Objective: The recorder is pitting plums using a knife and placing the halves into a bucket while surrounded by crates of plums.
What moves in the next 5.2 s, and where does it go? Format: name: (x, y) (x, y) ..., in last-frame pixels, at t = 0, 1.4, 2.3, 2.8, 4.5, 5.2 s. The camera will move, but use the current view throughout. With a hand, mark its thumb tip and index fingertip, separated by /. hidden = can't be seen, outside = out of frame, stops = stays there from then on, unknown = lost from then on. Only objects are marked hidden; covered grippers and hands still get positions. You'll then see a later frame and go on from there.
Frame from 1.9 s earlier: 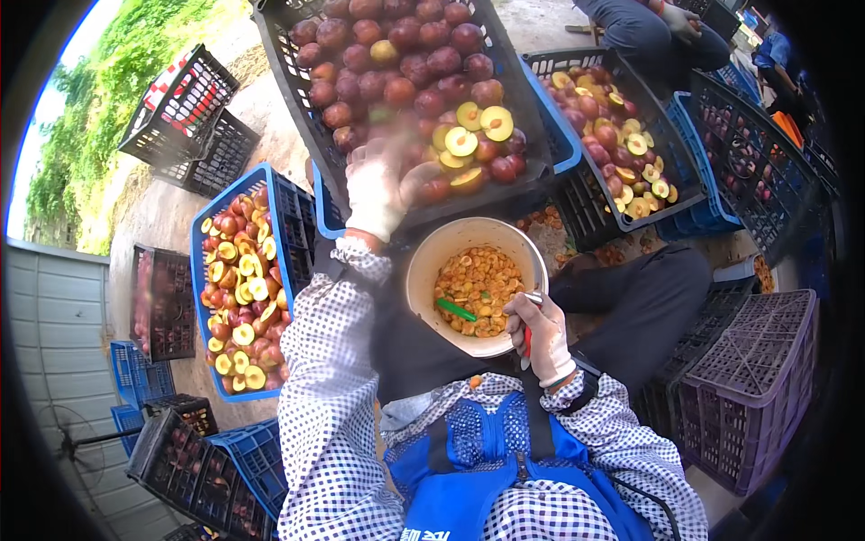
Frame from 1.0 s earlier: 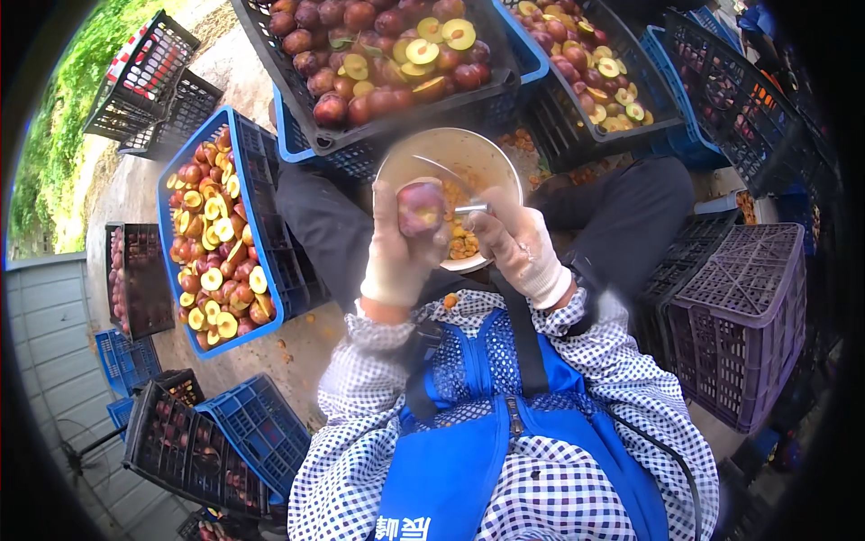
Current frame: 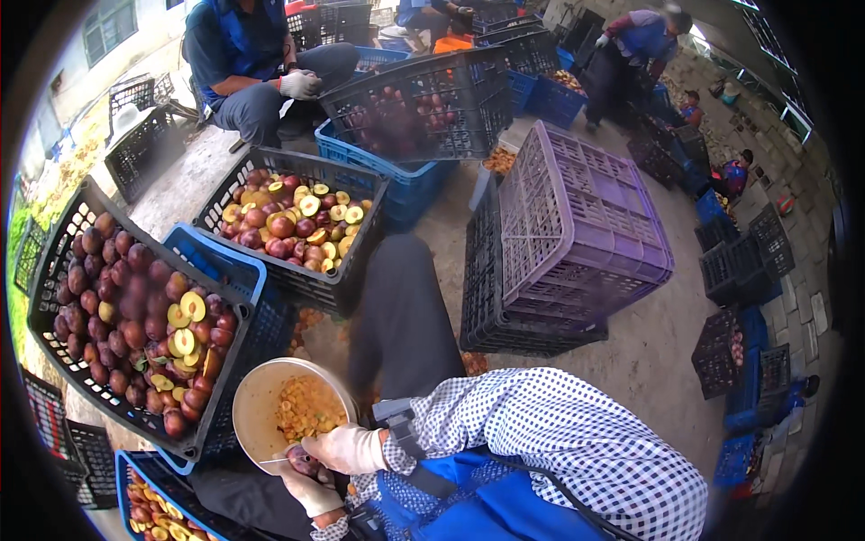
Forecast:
curved knife with red handle: (300, 454) (306, 439) (307, 451) (302, 445) (330, 434) (265, 401)
purple-red plum: (303, 461) (273, 465) (283, 460) (282, 458) (278, 472) (272, 466)
left hand: (274, 453)/(297, 456) (248, 490)/(272, 443) (287, 466)/(281, 441) (301, 450)/(282, 438) (298, 473)/(278, 462) (291, 475)/(235, 445)
right hand: (319, 458)/(317, 449) (328, 452)/(325, 451) (316, 467)/(318, 452) (313, 464)/(302, 448) (338, 445)/(353, 445) (260, 425)/(257, 418)

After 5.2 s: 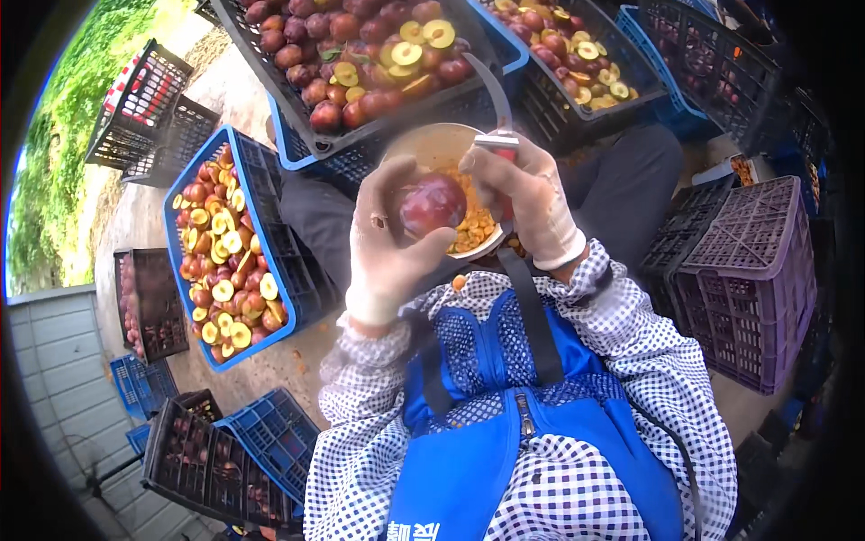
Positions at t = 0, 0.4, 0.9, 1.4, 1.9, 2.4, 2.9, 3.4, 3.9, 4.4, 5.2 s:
curved knife with red handle: (500, 139) (469, 162) (467, 155) (447, 149) (449, 154) (519, 142) (506, 182) (504, 195) (539, 151) (478, 174) (448, 205)
purple-red plum: (432, 204) (427, 205) (444, 208) (455, 214) (464, 218) hidden hidden hidden hidden hidden hidden
red plum: hidden hidden hidden hidden hidden hidden hidden (314, 88) (418, 169) (452, 207) (430, 216)
left hand: (447, 227)/(409, 159) (420, 216)/(417, 173) (454, 213)/(437, 170) (449, 179)/(443, 150) (434, 178)/(471, 173) (251, 254)/(230, 265) (282, 136)/(274, 135) (345, 106)/(338, 96) (381, 149)/(415, 135) (418, 191)/(452, 187) (405, 193)/(434, 199)
right hand: (478, 154)/(466, 150) (453, 171)/(450, 170) (443, 189)/(440, 162) (424, 173)/(432, 156) (439, 163)/(441, 162) (503, 137)/(501, 152) (493, 181)/(491, 191) (492, 188)/(486, 210) (548, 160)/(506, 166) (472, 203)/(475, 187) (448, 223)/(463, 217)

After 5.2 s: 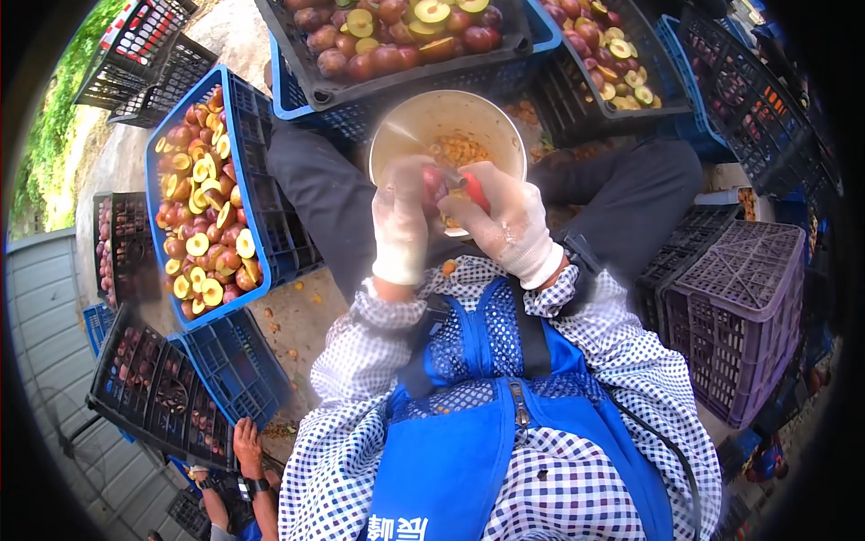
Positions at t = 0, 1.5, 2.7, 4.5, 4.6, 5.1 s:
curved knife with red handle: (454, 179) (451, 199) (440, 194) (515, 200) (545, 141) (481, 102)
red plum: (431, 187) (434, 208) (410, 167) (378, 180) (377, 172) (457, 161)
left hand: (408, 158)/(437, 169) (413, 172)/(442, 187) (389, 160)/(423, 141) (406, 205)/(394, 164) (398, 190)/(386, 132) (461, 171)/(441, 123)
right hand: (451, 198)/(469, 194) (449, 219)/(462, 214) (431, 208)/(447, 207) (511, 218)/(505, 216) (528, 167)/(509, 154) (440, 130)/(449, 114)

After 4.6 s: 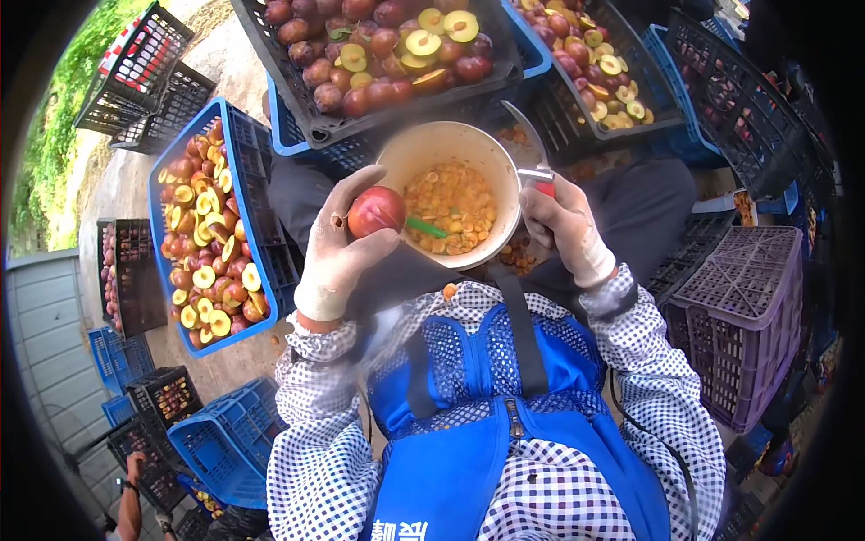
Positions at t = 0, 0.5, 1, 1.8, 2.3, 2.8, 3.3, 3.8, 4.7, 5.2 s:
curved knife with red handle: (537, 174) (473, 142) (474, 138) (385, 148) (509, 191) (495, 203) (507, 174) (486, 188) (440, 220) (434, 227)
red plum: (376, 214) (451, 202) (445, 206) (208, 250) hidden hidden hidden hidden hidden hidden
purple-red plum: hidden hidden hidden hidden hidden hidden (369, 85) (466, 197) (411, 218) (420, 234)
left hand: (396, 232)/(383, 173) (455, 214)/(435, 164) (406, 180)/(461, 186) (201, 257)/(200, 250) (282, 133)/(261, 128) (312, 15)/(306, 3) (344, 48)/(386, 58) (440, 158)/(459, 174) (363, 193)/(422, 189) (394, 204)/(429, 216)
right hand: (521, 202)/(503, 188) (435, 173)/(443, 155) (441, 156)/(451, 170) (362, 168)/(364, 174) (496, 192)/(489, 203) (487, 203)/(481, 212) (498, 175)/(483, 185) (475, 192)/(475, 181) (442, 237)/(456, 230) (436, 241)/(452, 233)

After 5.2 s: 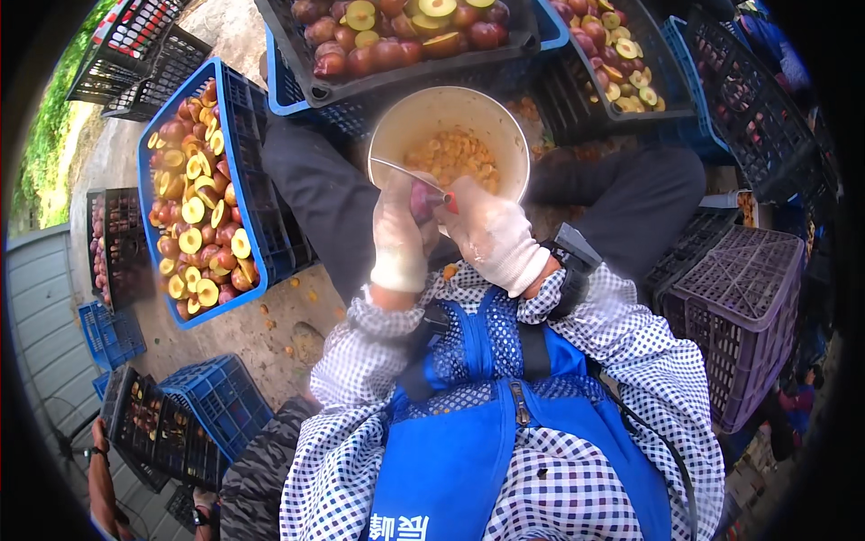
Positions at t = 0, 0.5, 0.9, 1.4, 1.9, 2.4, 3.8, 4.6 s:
curved knife with red handle: (438, 195) (463, 177) (446, 195) (441, 193) (456, 201) (465, 198) (467, 117) (444, 131)
purple-red plum: (422, 202) (395, 177) (402, 176) (413, 179) (431, 180) (434, 180) (447, 172) (436, 182)
left hand: (396, 168)/(432, 183) (359, 152)/(409, 145) (355, 165)/(417, 145) (395, 173)/(434, 159) (459, 195)/(454, 159) (453, 201)/(445, 161) (460, 184)/(435, 124) (412, 138)/(456, 155)
right hand: (439, 210)/(457, 202) (457, 207)/(462, 198) (440, 216)/(462, 209) (433, 216)/(430, 185) (446, 221)/(425, 200) (447, 220)/(429, 198) (447, 145)/(452, 133) (426, 136)/(452, 147)

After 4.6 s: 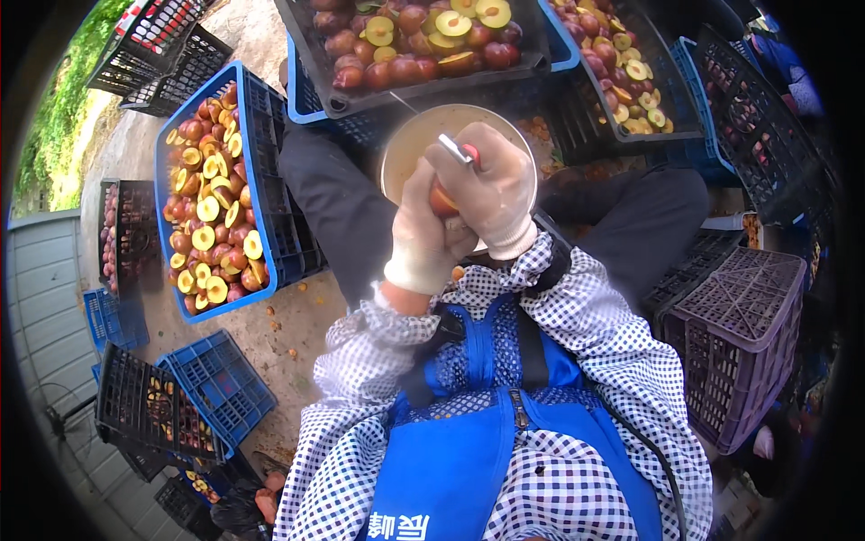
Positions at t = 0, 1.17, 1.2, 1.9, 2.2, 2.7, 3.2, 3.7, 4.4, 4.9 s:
curved knife with red handle: (454, 149) (523, 182) (521, 185) (494, 201) (497, 195) (494, 189) (516, 182) (462, 219) (471, 195) (450, 218)
purple-red plum: (445, 197) (210, 217) (210, 217) hidden hidden hidden hidden hidden hidden hidden
mottled purple-yellow plum: hidden hidden hidden hidden outside (452, 193) (434, 186) (455, 230) (433, 194) (430, 212)
left hand: (424, 155)/(466, 172) (225, 216)/(226, 208) (233, 200)/(233, 191) outside outside (429, 149)/(458, 157) (399, 164)/(448, 162) (437, 191)/(461, 196) (412, 183)/(437, 161) (406, 187)/(428, 182)
right hand: (437, 153)/(461, 165) (505, 191)/(510, 194) (502, 194)/(506, 195) (482, 206)/(486, 216) (484, 203)/(484, 211) (475, 201)/(482, 189) (492, 208)/(493, 187) (480, 217)/(485, 201) (470, 215)/(479, 206) (441, 238)/(448, 218)

